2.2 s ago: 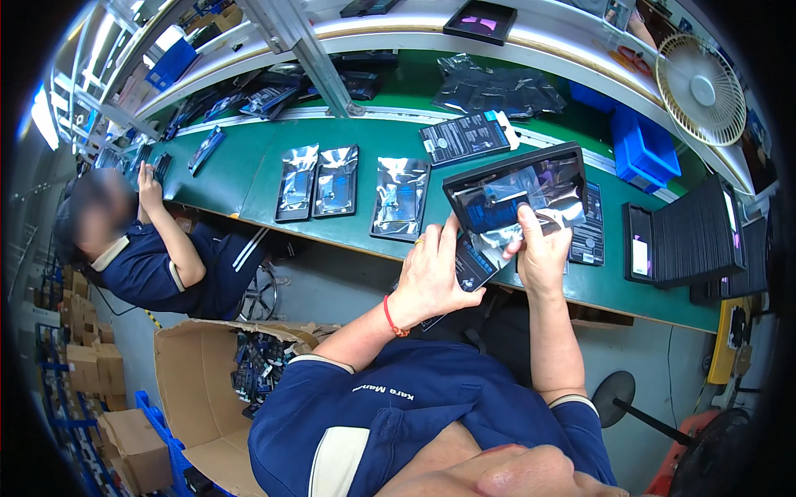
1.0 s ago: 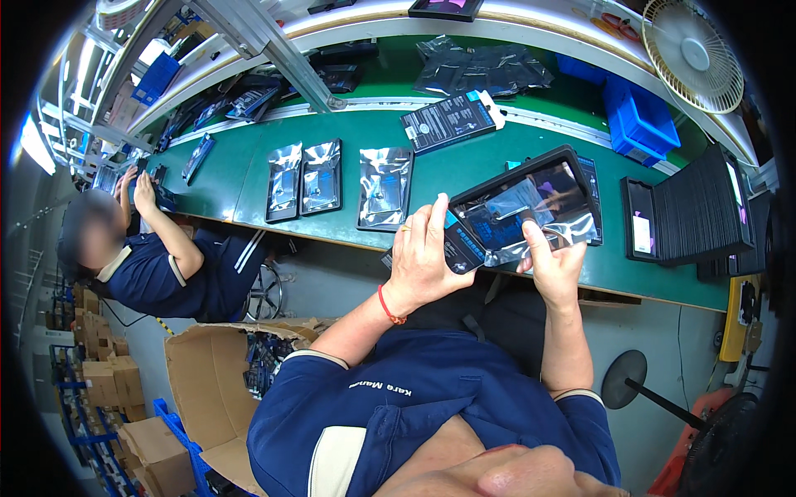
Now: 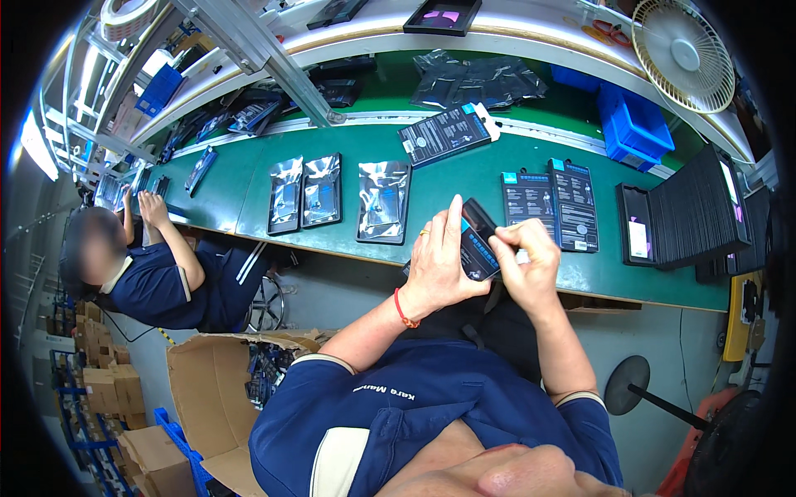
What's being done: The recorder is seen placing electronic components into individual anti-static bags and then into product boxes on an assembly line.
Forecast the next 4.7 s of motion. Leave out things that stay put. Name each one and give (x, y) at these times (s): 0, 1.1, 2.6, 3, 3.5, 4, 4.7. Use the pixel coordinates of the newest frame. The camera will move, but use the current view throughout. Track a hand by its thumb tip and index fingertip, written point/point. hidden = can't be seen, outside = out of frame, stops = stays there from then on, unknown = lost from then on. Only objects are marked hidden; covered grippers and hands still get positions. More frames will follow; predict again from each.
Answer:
black and teal product box: (470, 250) (469, 247) (482, 255) (497, 236) (569, 218) (560, 221) (505, 218)
black and teal product box: (529, 201) (529, 201) (529, 201) (529, 201) (528, 214) (512, 216) hidden
black and teal product box: (573, 205) (573, 205) (573, 205) (573, 205) (573, 205) (575, 176) hidden
left hand: (482, 271)/(454, 196) (475, 265)/(459, 203) (480, 280)/(467, 216) (508, 272)/(469, 201) (529, 232)/(499, 184) (505, 207)/(483, 177) (505, 204)/(473, 173)
right hand: (499, 240)/(504, 237) (472, 272)/(480, 238) (512, 242)/(512, 238) (508, 251)/(539, 210) (575, 211)/(596, 205) (566, 210)/(580, 205) (511, 209)/(523, 188)

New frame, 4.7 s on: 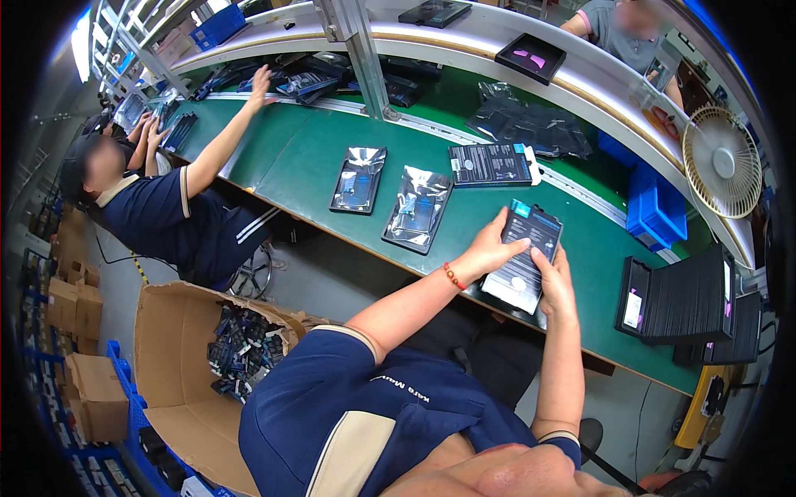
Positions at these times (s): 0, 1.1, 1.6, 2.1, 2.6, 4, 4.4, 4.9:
black and teal product box: (522, 257) (490, 234) (487, 231) (496, 236) (411, 179) (310, 154) stops
product box with open white flap: (493, 164) (493, 164) (493, 164) (485, 168) (593, 202) (587, 177) stops
black plastic tray: (634, 297) (634, 297) (634, 297) (634, 297) (634, 297) (541, 253) (546, 262) (594, 268)
black plastic tray: hidden hidden hidden hidden hidden hidden (524, 261) (508, 247)
left hand: (528, 244)/(505, 208) (474, 248)/(459, 214) (479, 253)/(508, 230) (480, 278)/(494, 218) (409, 217)/(396, 163) (523, 253)/(523, 263) (507, 235)/(509, 246) (489, 233)/(493, 242)
right hand: (532, 251)/(545, 235) (496, 248)/(496, 235) (541, 194)/(542, 188) (511, 178)/(526, 165) (624, 199)/(626, 196) (531, 256)/(536, 277) (553, 247)/(553, 268) (505, 239)/(519, 258)

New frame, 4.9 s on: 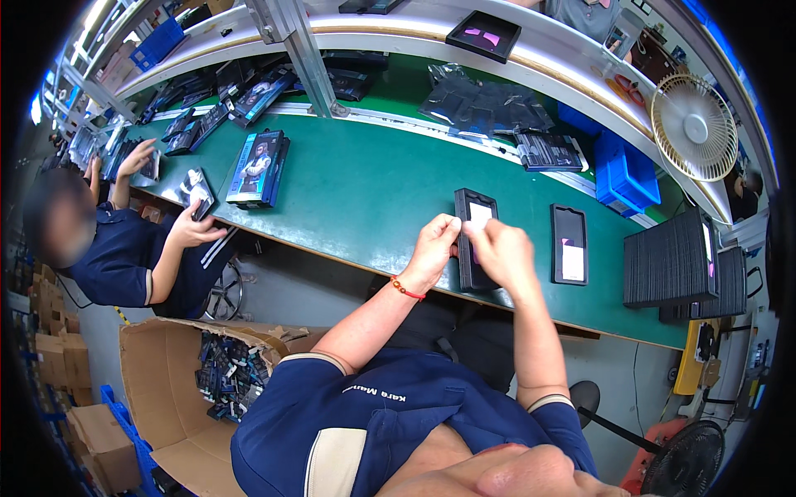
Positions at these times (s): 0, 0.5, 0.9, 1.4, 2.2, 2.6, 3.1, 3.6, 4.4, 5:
black plastic tray: (570, 245) (570, 245) (570, 245) (570, 245) (511, 217) (496, 202) stops
black plastic tray: (479, 236) (511, 229) (450, 207) stops
black plastic tray: hidden (451, 228) (452, 223) (454, 217) (415, 195) (398, 189) stops
black plastic tray: hidden hidden hidden (405, 206) (354, 181) stops
battery in silver anti-static bag: hidden hidden hidden hidden hidden hidden (454, 105) (363, 126) (347, 168) (347, 168)
battery in silver anti-static bag: hidden hidden hidden hidden hidden (467, 116) (479, 117) (396, 178) stops
battery in silver anti-static bag: hidden hidden hidden hidden hidden hidden hidden hidden (492, 114) (503, 211)
left hand: (456, 220)/(461, 228) (426, 205)/(434, 213) (426, 212)/(433, 221) (374, 186)/(375, 192) (414, 235)/(398, 197) (419, 148)/(431, 128) (443, 123)/(458, 98) (359, 154)/(376, 128) (402, 141)/(400, 118) (476, 110)/(460, 81)
right hand: (473, 225)/(490, 241) (500, 209)/(508, 229) (432, 213)/(442, 229) (436, 200)/(450, 211) (485, 237)/(513, 216) (472, 152)/(471, 116) (481, 143)/(474, 125) (401, 206)/(396, 180) (494, 138)/(483, 112) (489, 259)/(499, 219)

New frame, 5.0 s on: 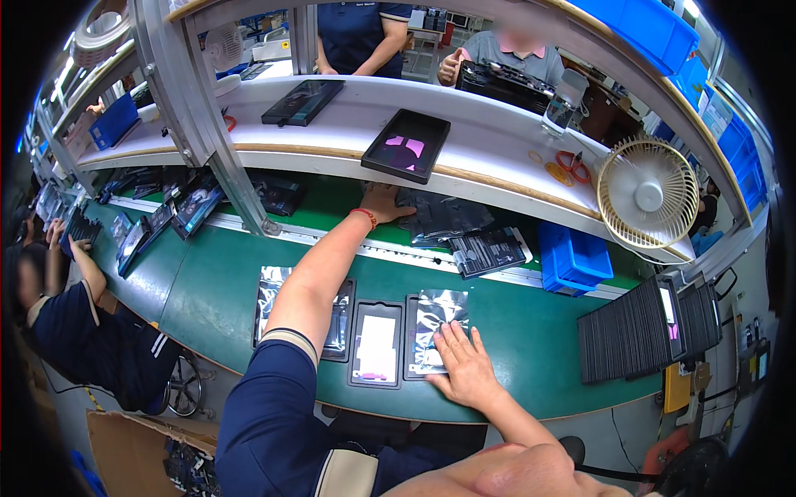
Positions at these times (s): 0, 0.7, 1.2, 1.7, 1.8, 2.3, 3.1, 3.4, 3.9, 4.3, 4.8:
black plastic tray: (414, 338) (414, 338) (430, 356) (398, 335) (359, 323) (270, 304) stops
black plastic tray: (376, 344) (376, 344) (390, 363) (354, 332) (316, 318) (228, 294) (226, 302) stops
black plastic tray: (267, 313) (267, 313) (267, 313) (267, 313) (276, 315) (196, 292) stops
battery in silver anti-static bag: (274, 298) (274, 298) (274, 298) (274, 298) (273, 302) (197, 283) stops
battery in silver anti-static bag: (440, 329) (430, 335) (436, 324) (394, 320) (358, 311) (271, 300) stops
battery in silver anti-static bag: (404, 199) (386, 201) (391, 321) (358, 316) (324, 306) (231, 287) (227, 297) stops
black plastic tray: hidden hidden hidden (663, 308) (663, 308) (663, 308) (655, 303) (667, 298) (558, 337) (479, 336) (489, 344)
left hand: (413, 213)/(397, 181) (386, 219)/(396, 195) (391, 347)/(401, 317) (362, 357)/(349, 319) (328, 346)/(317, 311) (250, 304)/(241, 276) (619, 374)/(623, 310) (618, 368)/(621, 312) (538, 351)/(529, 346) (464, 346)/(456, 354) (460, 349)/(450, 355)
right hand: (432, 374)/(439, 334) (411, 385)/(428, 338) (414, 377)/(433, 327) (365, 371)/(381, 328) (331, 365)/(347, 322) (374, 357)/(394, 313) (645, 343)/(665, 326) (669, 335)/(678, 324) (535, 383)/(561, 366) (470, 357)/(483, 367) (493, 353)/(504, 373)

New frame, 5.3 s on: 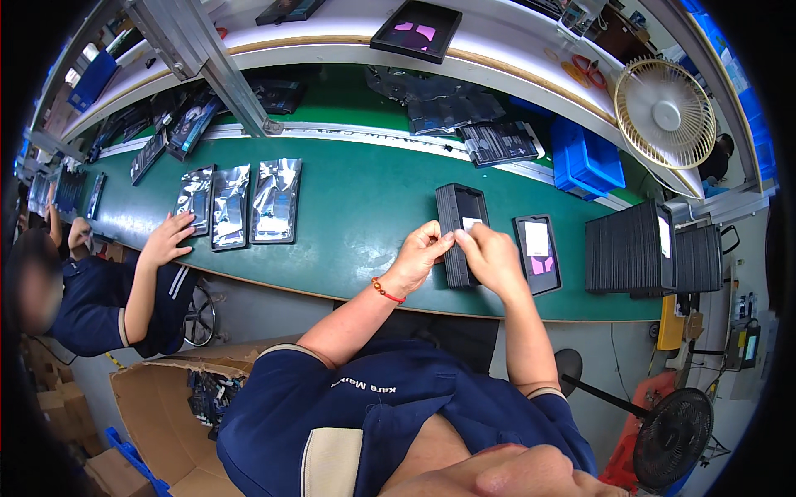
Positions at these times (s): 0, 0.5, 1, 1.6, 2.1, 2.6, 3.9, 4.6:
black plastic tray: (469, 227) (474, 235) (487, 249) stops
black plastic tray: hidden (453, 239) (430, 224) (406, 230) (411, 238) stops
black plastic tray: hidden hidden hidden hidden (398, 231) (408, 218) (453, 236) (453, 236)
black plastic tray: hidden hidden hidden hidden hidden (363, 223) (400, 223) (400, 223)
left hand: (451, 234)/(439, 243) (445, 237)/(436, 245) (412, 230)/(404, 246) (400, 239)/(392, 253) (372, 227)/(374, 244) (338, 219)/(339, 234) (314, 215)/(323, 219) (268, 209)/(275, 218)
right hand: (464, 233)/(478, 246) (478, 231)/(485, 250) (416, 226)/(431, 239) (410, 233)/(419, 247) (393, 231)/(417, 243) (393, 208)/(405, 223) (314, 207)/(333, 220) (307, 204)/(333, 215)

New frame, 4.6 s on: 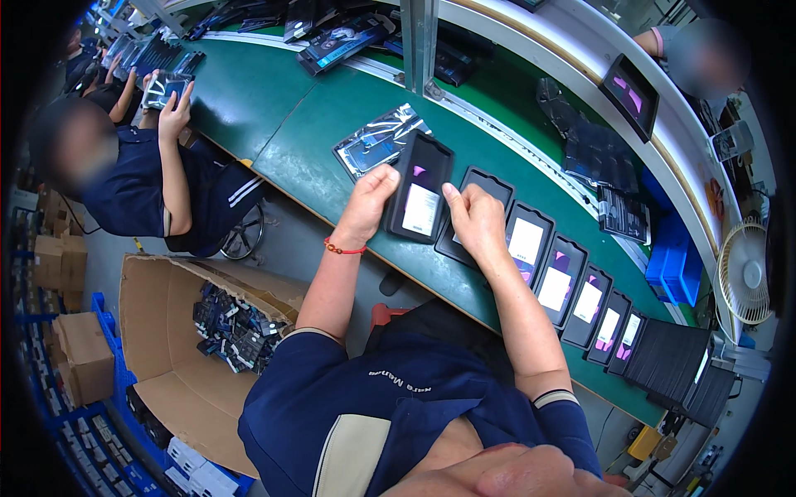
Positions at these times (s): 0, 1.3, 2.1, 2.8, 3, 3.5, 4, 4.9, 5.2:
black plastic tray: (476, 215) (491, 228) stops
black plastic tray: (419, 186) (431, 193) (446, 201) stops
black plastic tray: hidden (374, 166) (392, 174) stops
battery in silver anti-static bag: hidden hidden (591, 163) (624, 188) (622, 211) (610, 237) (471, 194) (503, 169) (503, 169)
battery in silver anti-static bag: hidden hidden hidden hidden hidden hidden hidden (589, 162) (546, 222)
left hand: (400, 172)/(404, 184) (348, 147)/(344, 152) (513, 155)/(517, 130) (570, 131)/(571, 107) (566, 137)/(571, 118) (558, 97)/(565, 84) (377, 180)/(403, 161) (514, 174)/(519, 160) (579, 161)/(582, 148)
right hand: (446, 188)/(463, 210) (416, 174)/(430, 186) (576, 185)/(577, 148) (609, 200)/(610, 195) (596, 225)/(596, 219) (584, 256)/(585, 239) (432, 212)/(437, 184) (591, 185)/(591, 162) (536, 260)/(543, 231)

